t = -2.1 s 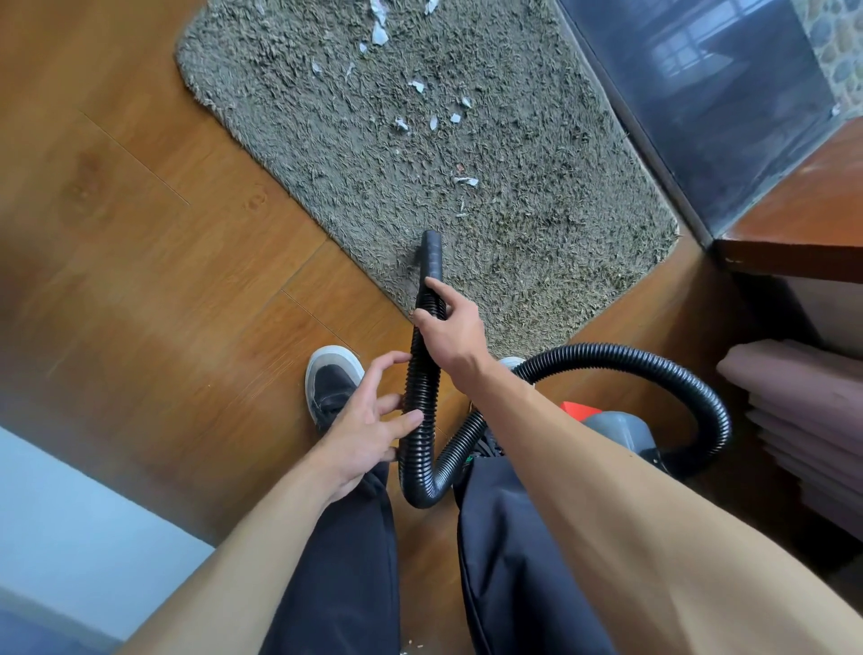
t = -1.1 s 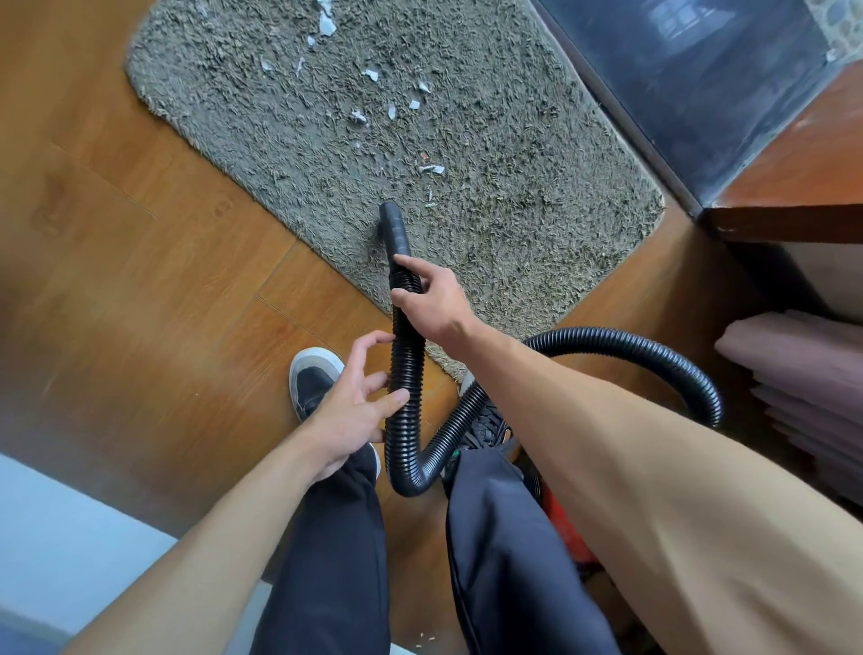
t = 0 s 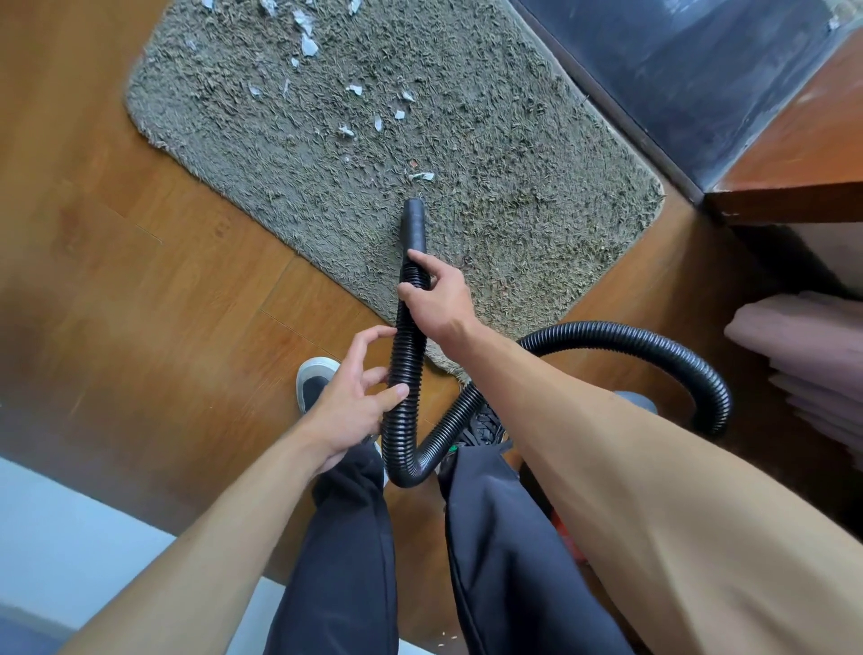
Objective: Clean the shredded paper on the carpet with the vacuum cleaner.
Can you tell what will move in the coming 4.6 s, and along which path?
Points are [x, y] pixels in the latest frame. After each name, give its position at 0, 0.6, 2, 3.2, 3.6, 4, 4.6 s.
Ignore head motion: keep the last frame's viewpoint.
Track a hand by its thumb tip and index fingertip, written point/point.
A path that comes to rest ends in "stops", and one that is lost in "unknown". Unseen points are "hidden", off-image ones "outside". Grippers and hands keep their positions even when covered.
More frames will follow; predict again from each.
black ribbed vacuum cleaner hose: [406, 367] [475, 389] [416, 327] [324, 299] [330, 305] [368, 312] [386, 317]
left hand: [408, 384]/[404, 331] [471, 409]/[495, 355] [419, 341]/[433, 283] [317, 310]/[330, 255] [325, 324]/[334, 268] [365, 327]/[382, 273] [383, 333]/[406, 279]
right hand: [396, 288]/[403, 253] [495, 318]/[509, 290] [445, 250]/[473, 233] [347, 225]/[376, 202] [342, 230]/[365, 203] [392, 239]/[414, 215] [420, 248]/[444, 225]

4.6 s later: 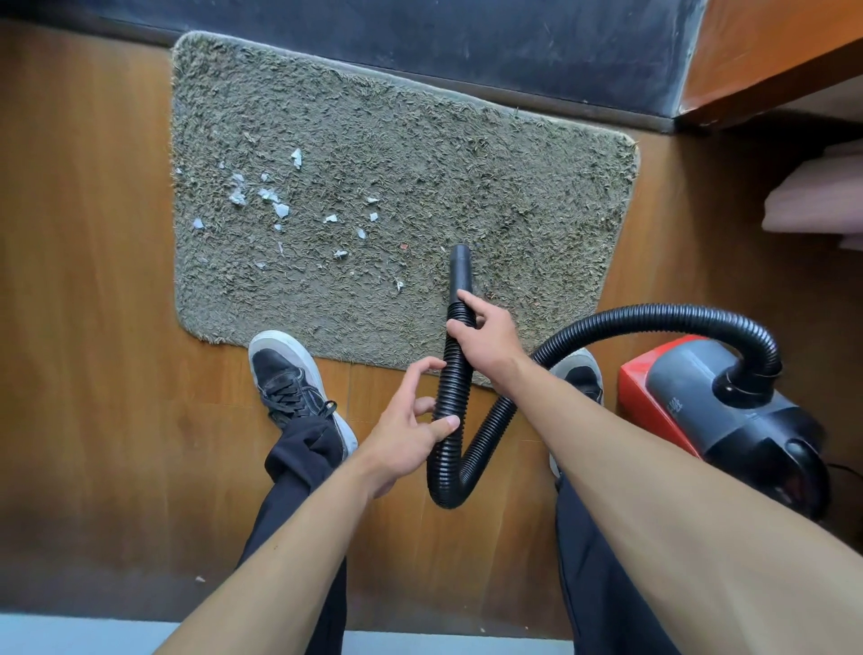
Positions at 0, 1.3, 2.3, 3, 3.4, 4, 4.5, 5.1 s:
black ribbed vacuum cleaner hose: [452, 398] [397, 425] [405, 399] [447, 386] [465, 382] [377, 356] [346, 357] [350, 387]
left hand: [457, 419]/[452, 366] [401, 449]/[387, 399] [408, 419]/[398, 367] [448, 405]/[448, 352] [464, 401]/[471, 347] [377, 372]/[376, 312] [344, 374]/[340, 316] [345, 406]/[342, 347]
right hand: [448, 325]/[457, 291] [375, 357]/[386, 324] [394, 325]/[402, 290] [451, 315]/[462, 284] [477, 312]/[494, 287] [367, 278]/[382, 249] [324, 285]/[334, 252] [354, 333]/[362, 286]

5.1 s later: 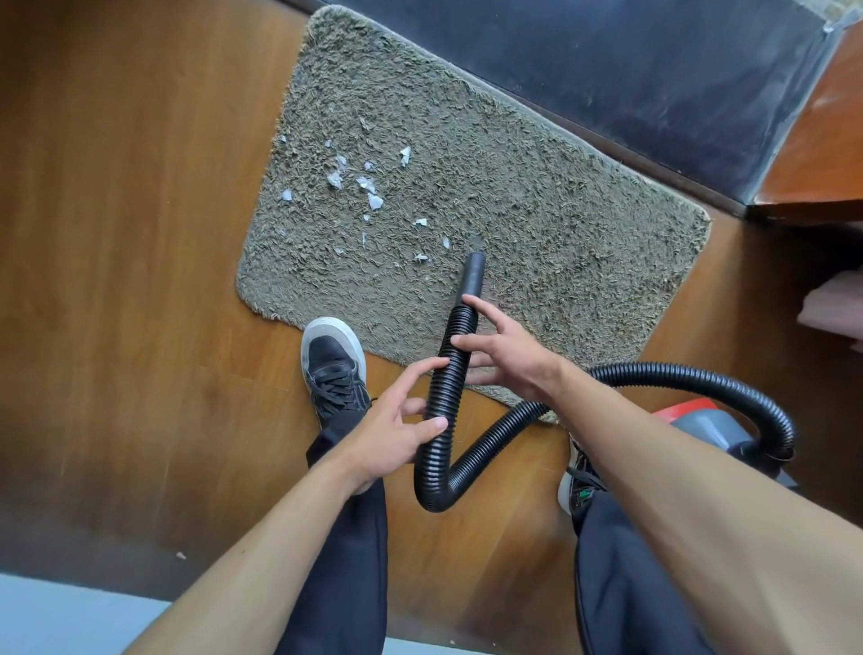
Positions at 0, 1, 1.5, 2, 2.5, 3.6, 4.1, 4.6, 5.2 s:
black ribbed vacuum cleaner hose: [444, 398] [421, 410] [399, 415] [427, 408] [411, 405] [370, 387] [376, 386] [401, 372] [417, 363]
left hand: [446, 419]/[454, 361] [424, 436]/[424, 378] [404, 443]/[401, 382] [432, 433]/[432, 372] [419, 436]/[413, 368] [380, 412]/[359, 355] [389, 411]/[369, 355] [412, 396]/[401, 337] [422, 382]/[419, 327]
right hand: [452, 346]/[458, 299] [423, 356]/[428, 314] [396, 358]/[399, 315] [427, 347]/[433, 307] [409, 343]/[414, 303] [350, 325]/[334, 287] [356, 328]/[341, 287] [392, 312]/[385, 269] [410, 304]/[409, 264]

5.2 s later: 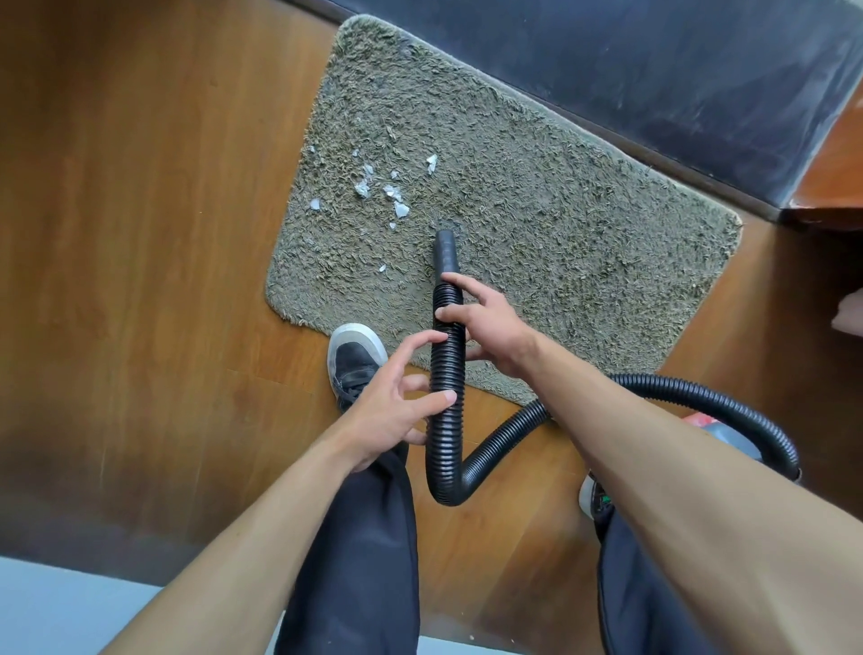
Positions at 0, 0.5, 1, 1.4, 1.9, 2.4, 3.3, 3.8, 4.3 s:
black ribbed vacuum cleaner hose: [448, 375] [409, 398] [403, 395] [399, 384] [359, 370] [377, 341] [400, 332] [423, 346] [393, 376]
left hand: [455, 396]/[451, 342] [415, 421]/[405, 366] [408, 418]/[395, 364] [408, 404]/[387, 348] [364, 386]/[338, 336] [381, 358]/[361, 304] [403, 352]/[395, 295] [423, 368]/[426, 308] [397, 399]/[389, 342]
right hand: [440, 316]/[439, 276] [393, 341]/[382, 303] [380, 339]/[364, 306] [369, 325]/[349, 290] [324, 318]/[298, 288] [350, 280]/[328, 246] [385, 267]/[371, 228] [419, 280]/[417, 239] [376, 313]/[363, 272]

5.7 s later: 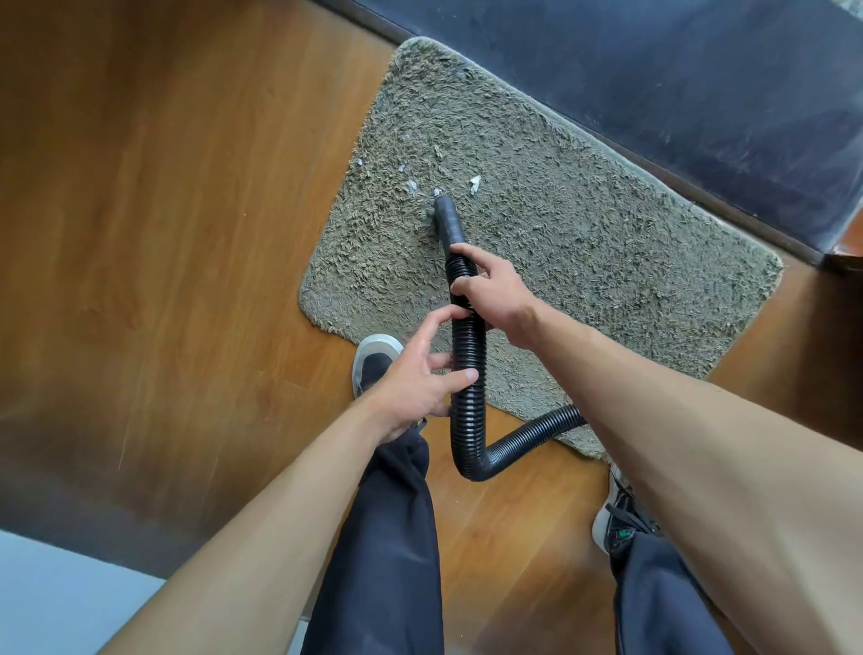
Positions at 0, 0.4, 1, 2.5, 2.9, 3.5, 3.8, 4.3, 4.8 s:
black ribbed vacuum cleaner hose: [468, 354] [495, 337] [420, 356] [415, 356] [439, 342] [394, 329] [390, 325] [431, 319] [408, 331]
left hand: [476, 374]/[473, 316] [501, 359]/[507, 300] [425, 378]/[422, 321] [421, 375]/[415, 321] [444, 359]/[440, 302] [397, 346]/[380, 289] [389, 340]/[375, 283] [427, 340]/[427, 279] [407, 352]/[402, 293]
right hand: [459, 286]/[449, 247] [495, 270]/[494, 228] [406, 293]/[401, 249] [401, 294]/[392, 253] [428, 278]/[421, 237] [371, 266]/[358, 227] [369, 261]/[352, 222] [422, 256]/[419, 213] [394, 268]/[387, 225]

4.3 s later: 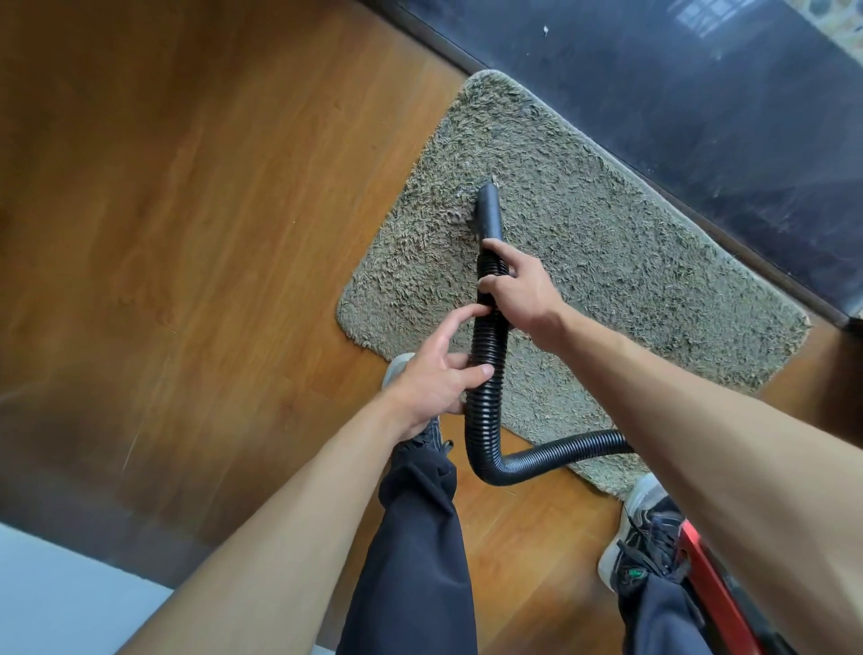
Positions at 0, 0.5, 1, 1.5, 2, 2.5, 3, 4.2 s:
black ribbed vacuum cleaner hose: [488, 351] [463, 361] [483, 309] [473, 374] [495, 402] [480, 378] [463, 378] [644, 476]
left hand: [488, 374]/[493, 313] [465, 383]/[464, 323] [483, 333]/[482, 271] [475, 396]/[474, 338] [502, 425]/[510, 369] [486, 397]/[491, 344] [468, 394]/[469, 340] [685, 506]/[697, 456]
right hand: [483, 286]/[480, 243] [453, 296]/[447, 251] [474, 239]/[471, 194] [461, 308]/[454, 265] [486, 335]/[486, 288] [470, 311]/[468, 268] [448, 310]/[442, 266] [650, 410]/[657, 374]

